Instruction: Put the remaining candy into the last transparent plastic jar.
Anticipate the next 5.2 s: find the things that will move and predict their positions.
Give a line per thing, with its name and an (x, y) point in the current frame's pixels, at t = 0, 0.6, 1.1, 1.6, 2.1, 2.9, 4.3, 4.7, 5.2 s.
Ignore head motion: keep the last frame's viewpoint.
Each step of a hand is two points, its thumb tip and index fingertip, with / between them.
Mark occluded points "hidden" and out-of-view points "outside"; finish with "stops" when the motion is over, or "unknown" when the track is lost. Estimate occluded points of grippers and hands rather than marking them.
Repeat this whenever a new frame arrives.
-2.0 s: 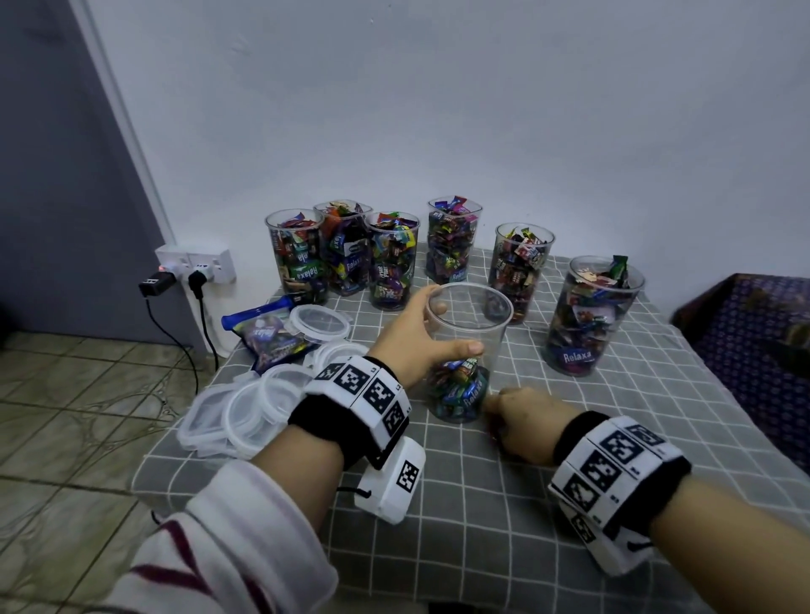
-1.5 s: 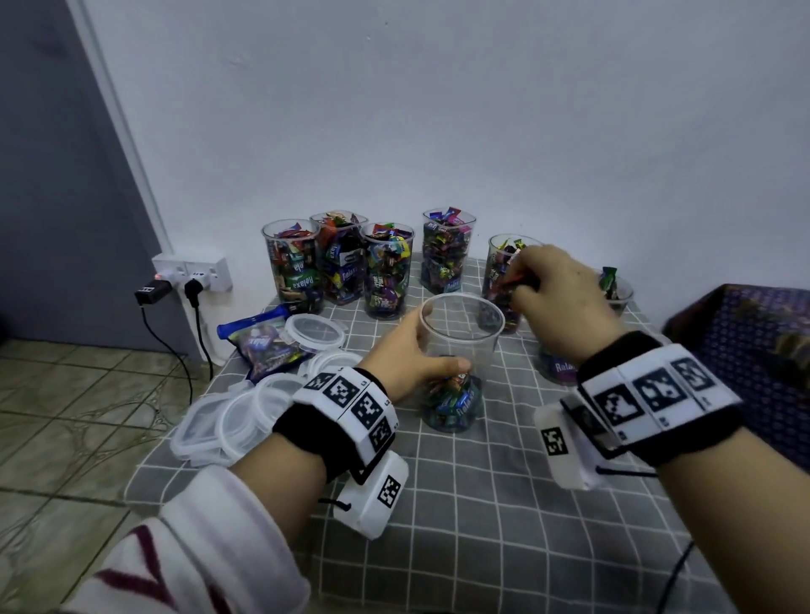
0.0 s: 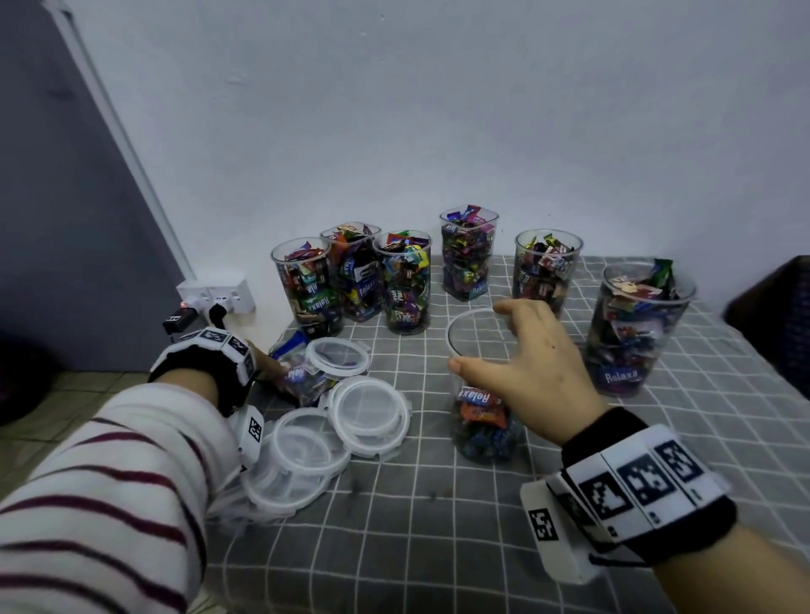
clear plastic candy jar: (487, 387) (495, 396) (519, 427) (519, 427) (519, 427) (519, 427) (519, 427) (519, 427) (502, 406)
blue candy bag: hidden (305, 353) (330, 327) (445, 503) (448, 498) (463, 494) (519, 233) (583, 283) (576, 274)
round translucent lid: (338, 356) (352, 351) (423, 464) stops
right hand: (448, 358)/(488, 296) (450, 356)/(491, 303) (462, 335)/(491, 298) (421, 406)/(442, 424) (442, 428)/(460, 447) (488, 428)/(486, 444) (559, 263)/(463, 276) (576, 248)/(549, 251) (552, 256)/(603, 233)

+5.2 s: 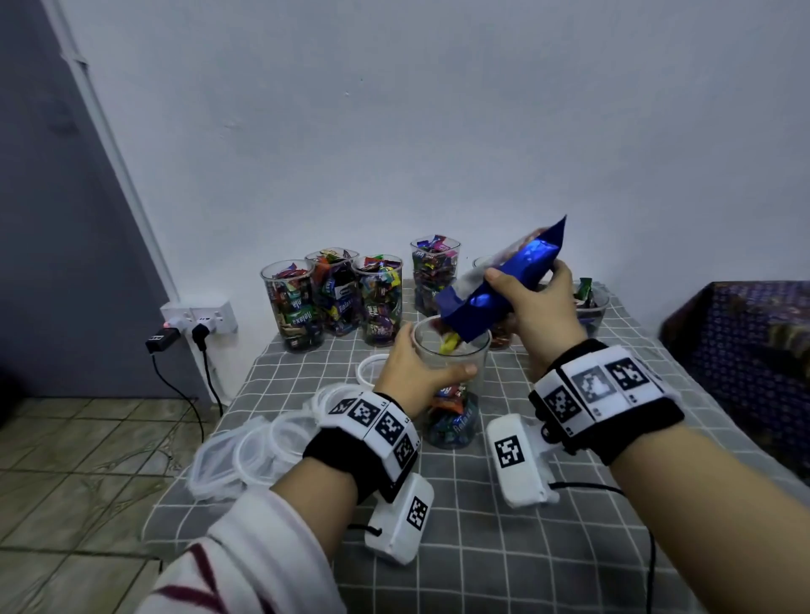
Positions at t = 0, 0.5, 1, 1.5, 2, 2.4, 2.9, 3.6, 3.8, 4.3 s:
blue candy bag: (501, 281) (481, 277) (461, 283) (452, 271) (463, 267) (462, 275) (459, 273) (447, 265) (447, 257) (482, 267)
left hand: (472, 368)/(434, 327) (470, 370)/(431, 334) (466, 358)/(413, 303) (457, 326)/(443, 291) (473, 331)/(456, 289) (466, 336)/(450, 305) (442, 325)/(430, 296) (411, 306)/(426, 310) (403, 304)/(416, 305) (425, 359)/(425, 353)
right hand: (489, 270)/(530, 255) (461, 277)/(515, 226) (440, 294)/(491, 218) (443, 284)/(476, 218) (446, 285)/(461, 266) (438, 281)/(463, 260) (475, 231)/(463, 259) (485, 287)/(479, 292) (487, 280)/(482, 286) (504, 302)/(504, 307)

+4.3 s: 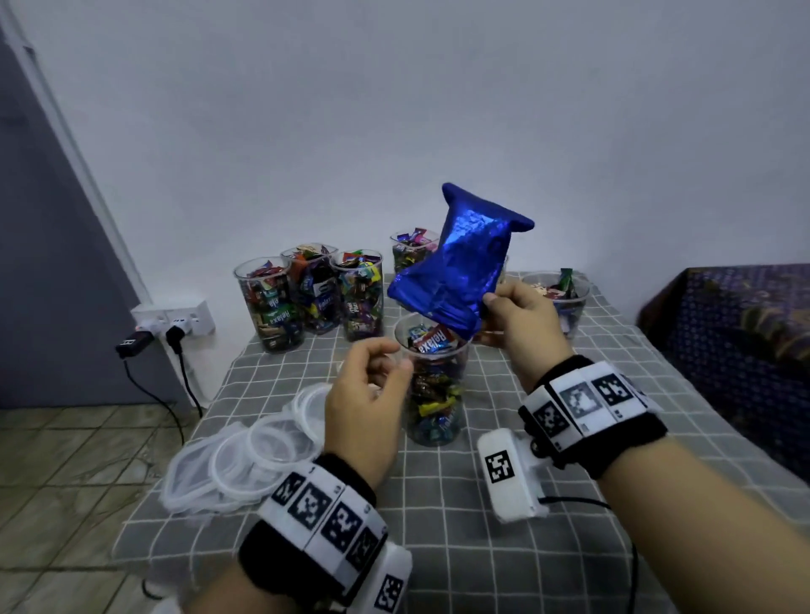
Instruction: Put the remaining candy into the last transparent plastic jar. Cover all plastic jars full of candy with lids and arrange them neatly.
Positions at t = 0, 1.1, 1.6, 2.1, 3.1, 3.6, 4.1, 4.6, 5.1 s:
clear plastic candy jar: (433, 382) (433, 382) (433, 382) (433, 382) (429, 375) (445, 348) (442, 336) stops
blue candy bag: (462, 261) outside outside outside hidden hidden hidden hidden hidden
round translucent lid: (370, 371) (370, 371) (370, 371) (370, 371) (370, 371) (370, 371) (360, 367) (371, 374) (451, 299)
left hand: (406, 357)/(405, 352) (664, 495)/(639, 448) (667, 498)/(641, 451) (647, 496)/(621, 444) (427, 477)/(405, 427) (420, 467)/(395, 416) stops
right hand: (486, 296)/(486, 301) outside outside outside (402, 358)/(446, 299) (435, 320)/(473, 260) (371, 382)/(367, 376) (378, 356)/(378, 347) (474, 261)/(476, 267)

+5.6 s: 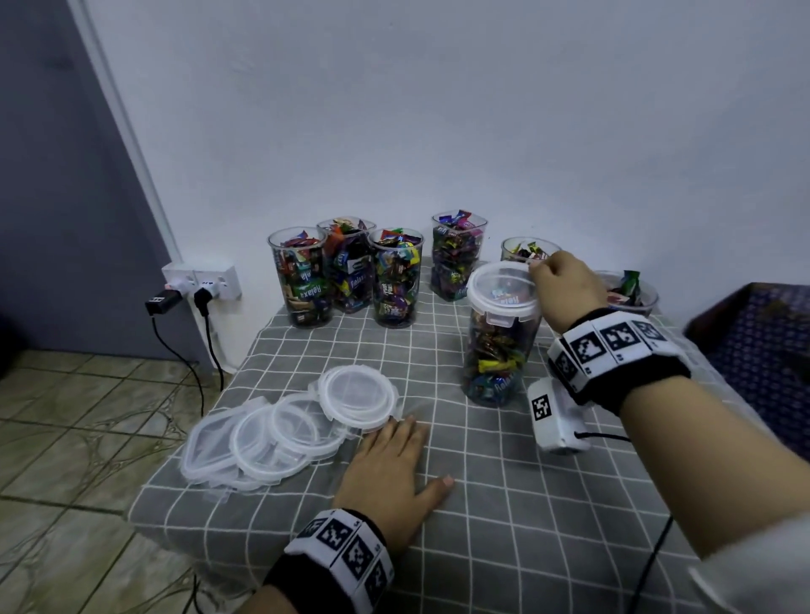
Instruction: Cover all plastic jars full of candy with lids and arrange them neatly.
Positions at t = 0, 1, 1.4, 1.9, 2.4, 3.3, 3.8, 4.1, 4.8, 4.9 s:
clear plastic candy jar: (500, 339) (504, 342) (508, 336) (507, 333) (503, 333) (555, 371) (710, 394) (711, 380) (732, 367) (732, 367)
round translucent lid: (505, 287) (493, 291) (498, 285) (498, 290) (500, 291) (567, 322) (729, 334) (731, 322) (758, 324) (758, 324)
clear plastic candy jar: (629, 297) (629, 297) (629, 297) (629, 297) (629, 297) (629, 297) (629, 297) (629, 297) (602, 332) (601, 333)
round translucent lid: (357, 394) (357, 394) (357, 394) (357, 394) (357, 394) (380, 404) (392, 410) (395, 412) (423, 383) (435, 368)
left hand: (449, 467)/(428, 410) (533, 349)/(484, 289) (530, 349)/(497, 292) (534, 342)/(496, 286) (524, 354)/(498, 299) (502, 384)/(467, 310) (403, 438)/(397, 371) (407, 448)/(406, 373) (436, 412)/(441, 324) (448, 398)/(450, 303)
right hand: (539, 260)/(537, 272) (467, 308)/(492, 264) (475, 300)/(495, 247) (472, 306)/(497, 260) (478, 324)/(508, 265) (527, 353)/(568, 318) (683, 351)/(753, 336) (686, 334)/(757, 322) (564, 359)/(637, 321) (564, 344)/(646, 308)

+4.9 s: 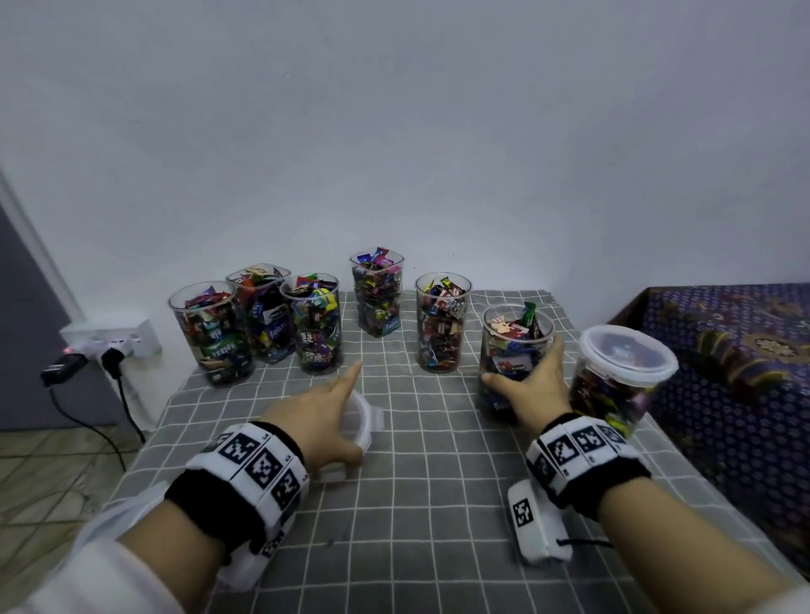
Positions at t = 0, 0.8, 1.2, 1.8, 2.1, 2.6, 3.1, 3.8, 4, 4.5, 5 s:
clear plastic candy jar: (511, 362) (402, 412) (392, 415) (389, 417) (390, 416) (390, 419) (385, 415) (385, 419) (396, 411) (501, 358) (518, 346)
round translucent lid: (349, 424) (400, 347) (401, 360) (400, 365) (399, 366) (394, 366) (384, 364) (383, 367) (396, 361) (509, 316) (526, 305)
round translucent lid: (260, 450) (260, 450) (260, 450) (260, 450) (260, 450) (260, 450) (260, 450) (260, 450) (260, 450) (297, 449) (307, 448)
left hand: (364, 454)/(362, 353) (430, 378)/(417, 294) (424, 390)/(417, 314) (426, 398)/(406, 337) (408, 411)/(403, 329) (406, 421)/(403, 329) (399, 407)/(368, 335) (400, 403)/(381, 341) (376, 390)/(328, 338) (324, 466)/(305, 399) (325, 476)/(310, 437)
right hand: (478, 378)/(548, 333) (378, 427)/(414, 375) (367, 431)/(403, 380) (367, 433)/(401, 382) (369, 437)/(401, 374) (371, 437)/(403, 370) (375, 432)/(420, 341) (365, 428)/(412, 351) (376, 422)/(425, 346) (483, 357)/(541, 318) (502, 355)/(567, 334)

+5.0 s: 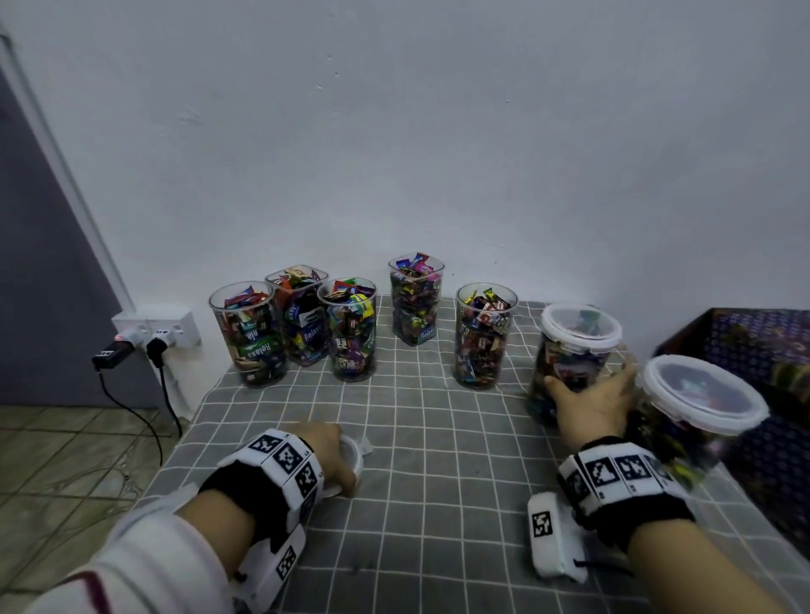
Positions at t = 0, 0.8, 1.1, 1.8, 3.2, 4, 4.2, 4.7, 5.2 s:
clear plastic candy jar: (483, 335) (480, 334) (468, 341) (429, 412) (422, 438) (424, 429) (424, 428) (426, 423) (428, 422)
round translucent lid: (337, 462) (344, 462) (343, 463) (337, 414) (435, 384) (425, 376) (424, 376) (428, 376) (429, 371)
left hand: (354, 493)/(340, 448) (355, 498)/(340, 448) (355, 495)/(342, 445) (375, 418)/(338, 385) (470, 412)/(451, 339) (406, 400)/(411, 349) (395, 411)/(409, 359) (392, 411)/(406, 368) (398, 399)/(406, 355)
right hand: (550, 378)/(626, 360) (457, 332)/(523, 301) (443, 347)/(487, 324) (404, 434)/(438, 381) (396, 453)/(430, 388) (413, 448)/(448, 359) (408, 450)/(448, 356) (410, 447)/(446, 358) (402, 444)/(441, 359)

